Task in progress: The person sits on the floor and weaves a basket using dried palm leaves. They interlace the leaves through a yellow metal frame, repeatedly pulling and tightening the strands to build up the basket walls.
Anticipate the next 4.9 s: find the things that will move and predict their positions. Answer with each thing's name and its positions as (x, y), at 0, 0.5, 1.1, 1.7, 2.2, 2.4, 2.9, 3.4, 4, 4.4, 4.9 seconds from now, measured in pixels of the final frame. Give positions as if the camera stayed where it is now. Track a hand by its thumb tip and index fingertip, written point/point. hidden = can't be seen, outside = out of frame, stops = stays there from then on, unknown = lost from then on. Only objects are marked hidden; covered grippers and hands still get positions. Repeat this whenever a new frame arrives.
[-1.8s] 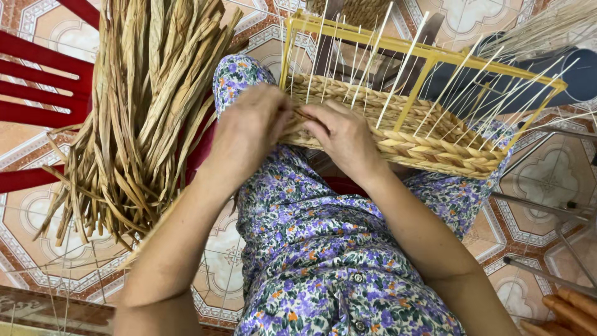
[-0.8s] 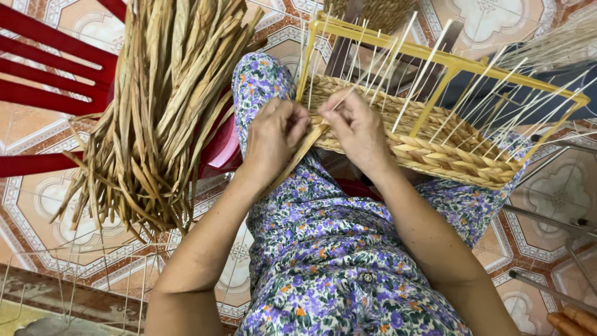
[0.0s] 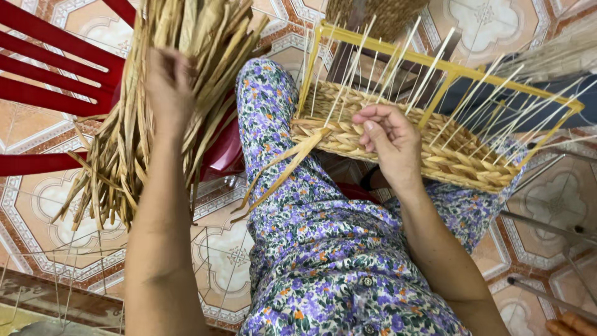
long pale dried leaf strand: (179, 70) (215, 73) (234, 155) (233, 146) (227, 144) (233, 172) hidden hidden (272, 180) stops
pair of thin tan leaf strands: (280, 171) (280, 171) (280, 171) (280, 171) (290, 175) (291, 161) (293, 124) (239, 100) (270, 108) (216, 130) (214, 141)
left hand: (176, 55)/(179, 56) (293, 98)/(318, 78) (321, 128)/(321, 116) (323, 135)/(325, 116) (329, 131)/(321, 120) (325, 158)/(315, 133) (299, 129)/(296, 114) (311, 121)/(313, 119) (302, 117)/(286, 75) (278, 130)/(274, 99) (296, 152)/(290, 111)
right hand: (368, 121)/(364, 111) (396, 133)/(400, 111) (340, 117)/(339, 104) (341, 143)/(346, 142) (334, 120)/(340, 122) (330, 101)/(336, 103) (317, 128)/(320, 117) (324, 115)/(326, 110) (317, 120)/(314, 114) (311, 120)/(314, 113) (313, 110)/(317, 110)

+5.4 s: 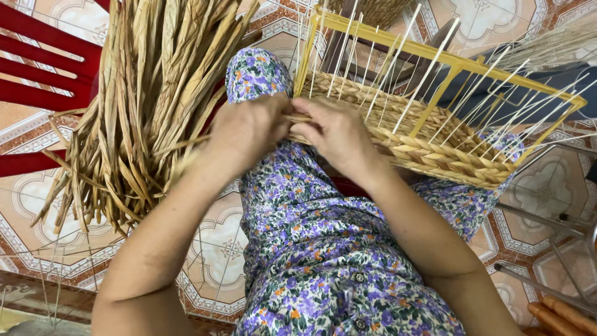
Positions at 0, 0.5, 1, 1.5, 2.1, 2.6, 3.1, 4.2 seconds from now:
long pale dried leaf strand: (201, 145) (247, 2) (316, 29) (294, 60) (233, 47) (143, 91) (156, 64) (190, 159)
pair of thin tan leaf strands: (191, 142) (220, 148) (264, 157) (264, 157) (264, 157) (264, 157) (225, 133) (262, 73)
left hand: (285, 122)/(278, 115) (292, 131)/(283, 118) (292, 88)/(304, 74) (269, 87)/(274, 86) (219, 67)/(223, 63) (147, 89)/(180, 109) (286, 130)/(270, 109) (290, 90)/(290, 90)
right hand: (296, 122)/(296, 107) (310, 105)/(315, 95) (307, 94)/(309, 95) (318, 101)/(309, 91) (342, 100)/(333, 92) (290, 102)/(283, 85) (272, 103)/(281, 92) (313, 89)/(308, 70)

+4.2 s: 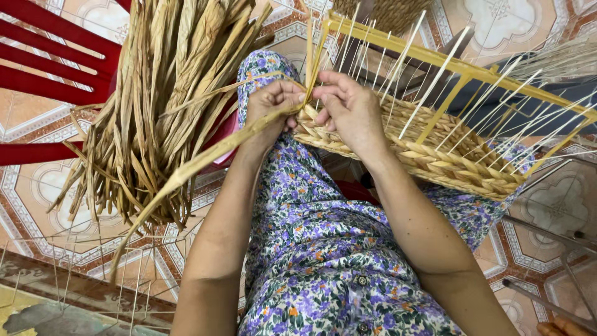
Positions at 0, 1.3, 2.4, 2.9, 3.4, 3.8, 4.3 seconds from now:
long pale dried leaf strand: (201, 161) (382, 194) (403, 147) (404, 159) (394, 163) (367, 164) (379, 180)
pair of thin tan leaf strands: (275, 79) (331, 196) (324, 197) (324, 194) (421, 130) (433, 84) (400, 162)
left hand: (302, 95)/(302, 95) (310, 115)/(310, 106) (322, 111)/(321, 112) (323, 103)/(327, 104) (334, 113)/(328, 114) (337, 111)/(333, 109) (331, 100)/(332, 99)
right hand: (325, 96)/(321, 76) (324, 197)/(320, 193) (375, 149)/(386, 125) (321, 169)/(311, 162) (371, 120)/(361, 102) (356, 136)/(352, 135) (372, 140)/(379, 135)

